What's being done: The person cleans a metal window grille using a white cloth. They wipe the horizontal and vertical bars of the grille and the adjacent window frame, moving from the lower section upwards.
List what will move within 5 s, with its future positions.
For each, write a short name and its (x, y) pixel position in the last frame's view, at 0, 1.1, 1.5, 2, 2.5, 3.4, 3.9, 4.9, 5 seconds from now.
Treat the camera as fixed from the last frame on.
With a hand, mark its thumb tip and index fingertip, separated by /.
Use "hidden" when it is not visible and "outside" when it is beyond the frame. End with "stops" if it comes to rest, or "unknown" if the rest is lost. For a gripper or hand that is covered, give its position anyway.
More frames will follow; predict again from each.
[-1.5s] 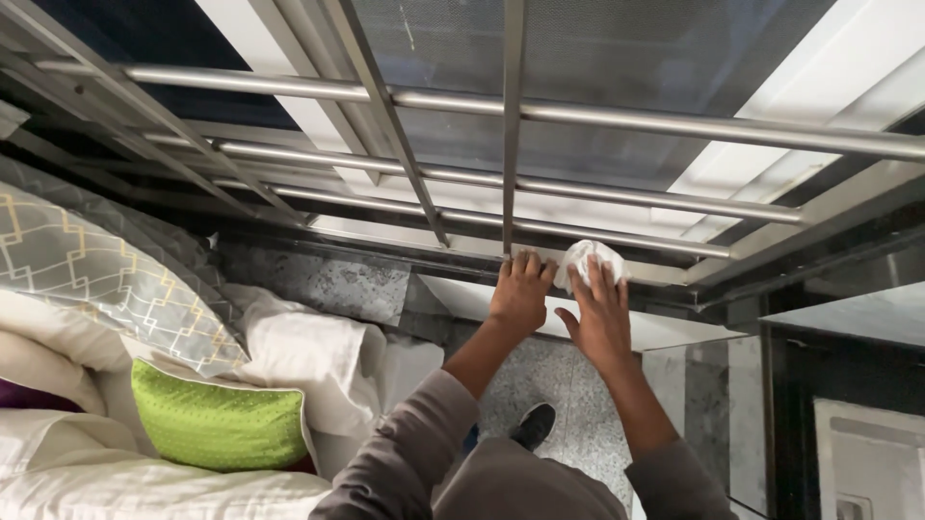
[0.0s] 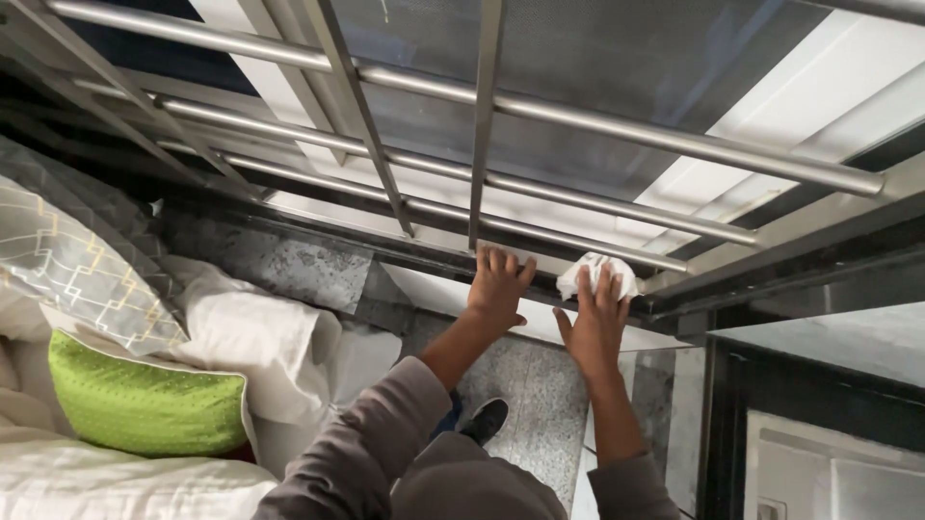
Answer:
crumpled white cloth: (597, 277) (618, 298) (611, 292) (587, 279) (554, 278) (547, 259) (521, 260) (509, 269) (493, 270)
left hand: (522, 325)/(531, 256) (512, 307)/(530, 256) (509, 303)/(529, 257) (525, 308)/(545, 269) (539, 322)/(539, 287) (543, 282)/(543, 289) (532, 281)/(530, 281) (511, 279)/(492, 269) (495, 274)/(478, 265)
right hand: (557, 308)/(585, 267) (575, 318)/(620, 290) (603, 308)/(614, 294) (577, 292)/(586, 295) (560, 297)/(568, 280) (548, 288)/(549, 274) (538, 293)/(533, 263) (553, 279)/(551, 269) (552, 280)/(550, 270)

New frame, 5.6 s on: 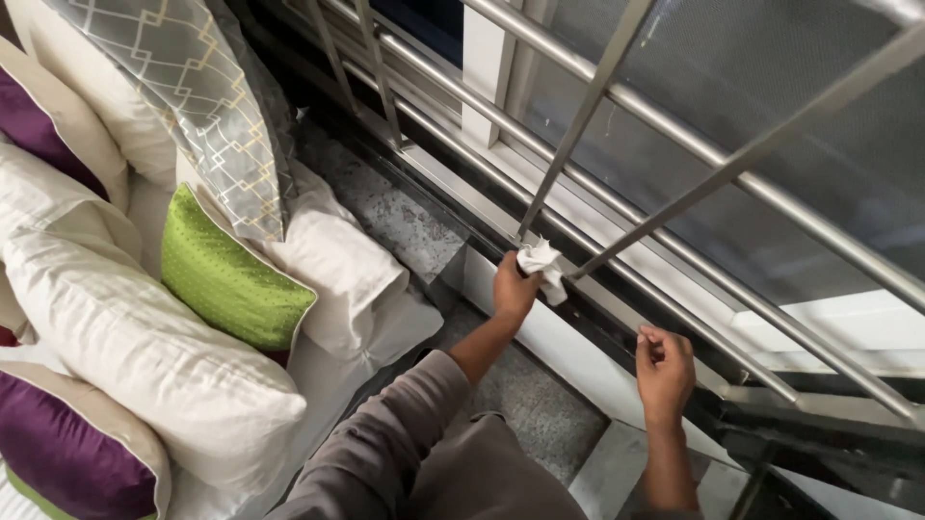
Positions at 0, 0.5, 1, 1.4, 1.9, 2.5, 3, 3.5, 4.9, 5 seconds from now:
crumpled white cloth: (543, 267) (528, 265) (530, 260) (508, 246) (545, 288) (568, 288) (573, 288) (569, 294) (596, 307) (602, 313)
left hand: (543, 273)/(528, 264) (529, 264)/(519, 258) (528, 261)/(520, 254) (509, 248)/(499, 238) (528, 293)/(540, 280) (529, 279)/(559, 246) (535, 280)/(559, 263) stops
right hand: (641, 334)/(646, 328) (565, 315)/(571, 302) (529, 308)/(543, 288) (516, 314)/(529, 297) (541, 293)/(561, 279) (571, 294)/(592, 285) (582, 295)/(588, 278) (582, 296)/(598, 279) (604, 311)/(619, 298) (607, 316)/(625, 300)

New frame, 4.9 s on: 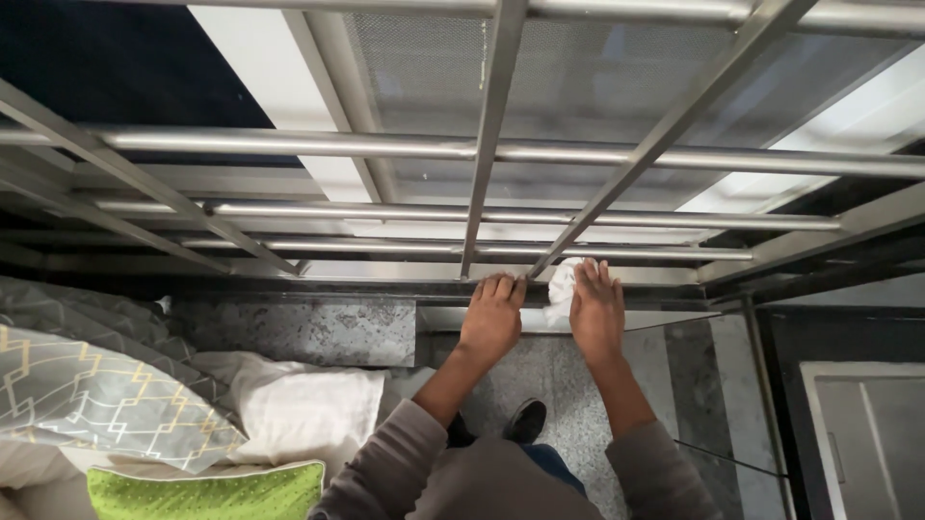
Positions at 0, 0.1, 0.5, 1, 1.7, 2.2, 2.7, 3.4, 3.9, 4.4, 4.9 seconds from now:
crumpled white cloth: (568, 287) (576, 289) (587, 288) (588, 287) (593, 293) (608, 290) (656, 281) (662, 278) (666, 288) (667, 303) (722, 295)
right hand: (577, 286)/(579, 267) (581, 288)/(585, 266) (589, 291)/(600, 267) (596, 289)/(601, 265) (602, 294)/(598, 273) (617, 292)/(620, 265) (668, 286)/(673, 271) (666, 293)/(663, 274) (670, 300)/(668, 281) (659, 314)/(665, 298) (737, 311)/(746, 307)

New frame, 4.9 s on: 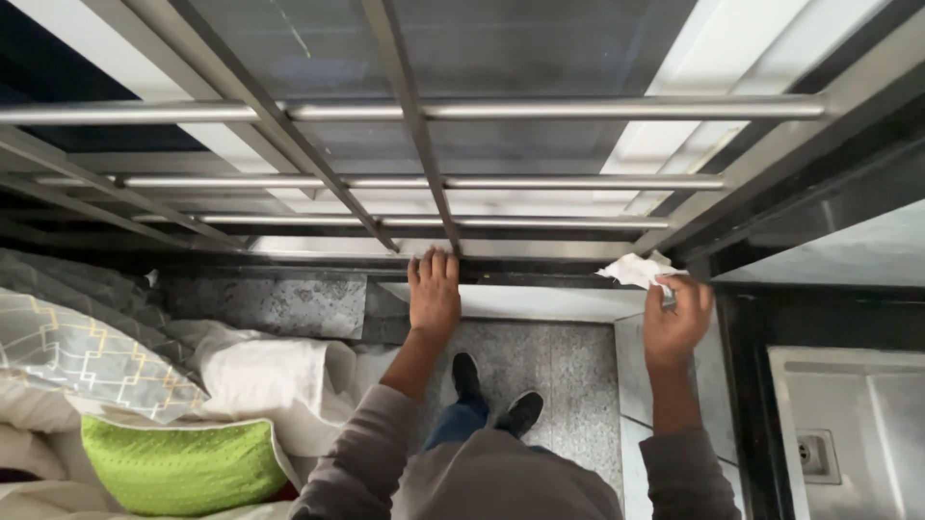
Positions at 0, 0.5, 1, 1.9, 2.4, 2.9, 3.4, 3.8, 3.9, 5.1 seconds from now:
crumpled white cloth: (640, 270) (651, 266) (613, 231) (648, 197) (787, 212) (893, 177) outside outside outside outside
left hand: (450, 279)/(448, 252) (450, 276)/(450, 256) (453, 279)/(449, 257) (465, 286)/(450, 265) (463, 298)/(456, 262) (518, 312)/(534, 269) (839, 235)/outside (871, 216)/(922, 55) (872, 217)/outside (886, 212)/(901, 36)
right hand: (656, 287)/(661, 282) (665, 278)/(676, 271) (631, 239)/(632, 223) (656, 194)/(665, 164) (815, 229)/(849, 230) (855, 193)/outside outside outside outside outside

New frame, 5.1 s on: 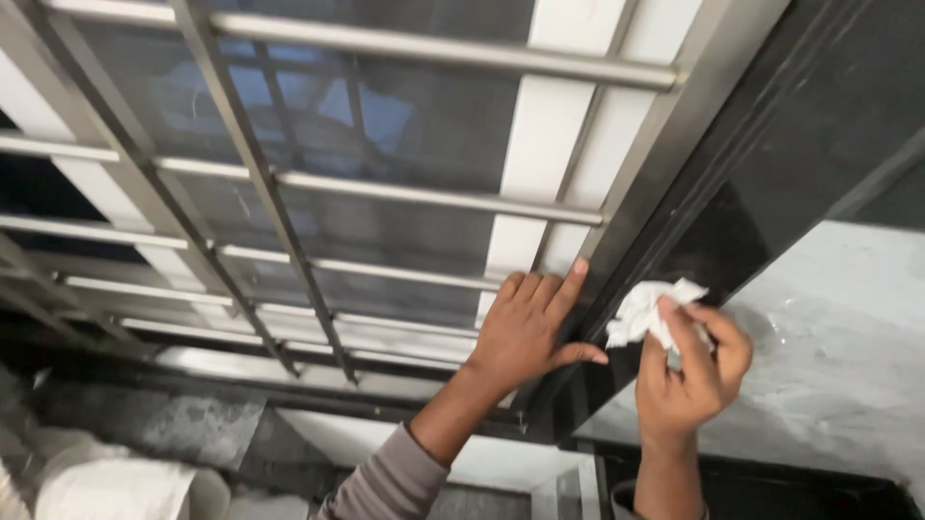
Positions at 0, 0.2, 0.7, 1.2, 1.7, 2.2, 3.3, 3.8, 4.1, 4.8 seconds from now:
crumpled white cloth: (652, 311) (686, 298) (683, 284) (724, 266) (743, 246) (757, 223) (812, 170) (841, 115) (869, 103) outside
left hand: (604, 362)/(576, 256) (603, 360)/(577, 255) (640, 326)/(648, 191) (645, 314)/(653, 173) (637, 324)/(648, 179) (643, 318)/(621, 161) (632, 264)/(622, 161) (759, 165)/outside (731, 185)/outside (729, 180)/outside
right hand: (657, 325)/(666, 305) (692, 312)/(701, 291) (687, 290)/(701, 278) (738, 275)/(748, 256) (759, 257)/(775, 226) (772, 233)/(779, 209) (822, 181)/(844, 147) (844, 140)/(885, 76) (883, 128)/(919, 70) outside

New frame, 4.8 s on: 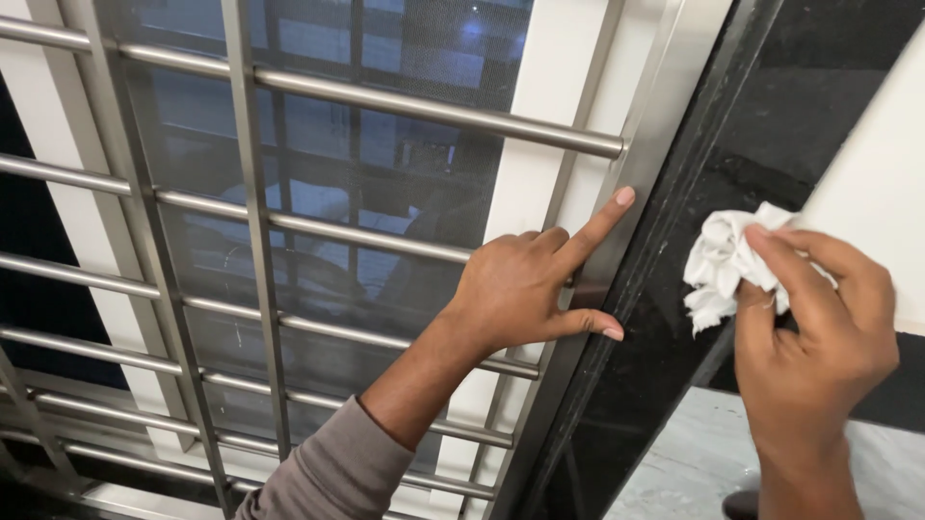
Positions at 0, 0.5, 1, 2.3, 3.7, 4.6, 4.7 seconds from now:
crumpled white cloth: (734, 263) (731, 238) (723, 236) (761, 187) (818, 119) outside outside
left hand: (620, 345)/(618, 198) (620, 346)/(618, 197) (619, 347)/(620, 198) (620, 347)/(618, 199) (618, 349)/(617, 204) (724, 191)/outside (723, 195)/outside
right hand: (755, 281)/(753, 248) (745, 256)/(745, 220) (740, 251)/(737, 213) (777, 225)/(751, 183) (786, 155)/(822, 102) (862, 33)/outside (851, 6)/outside

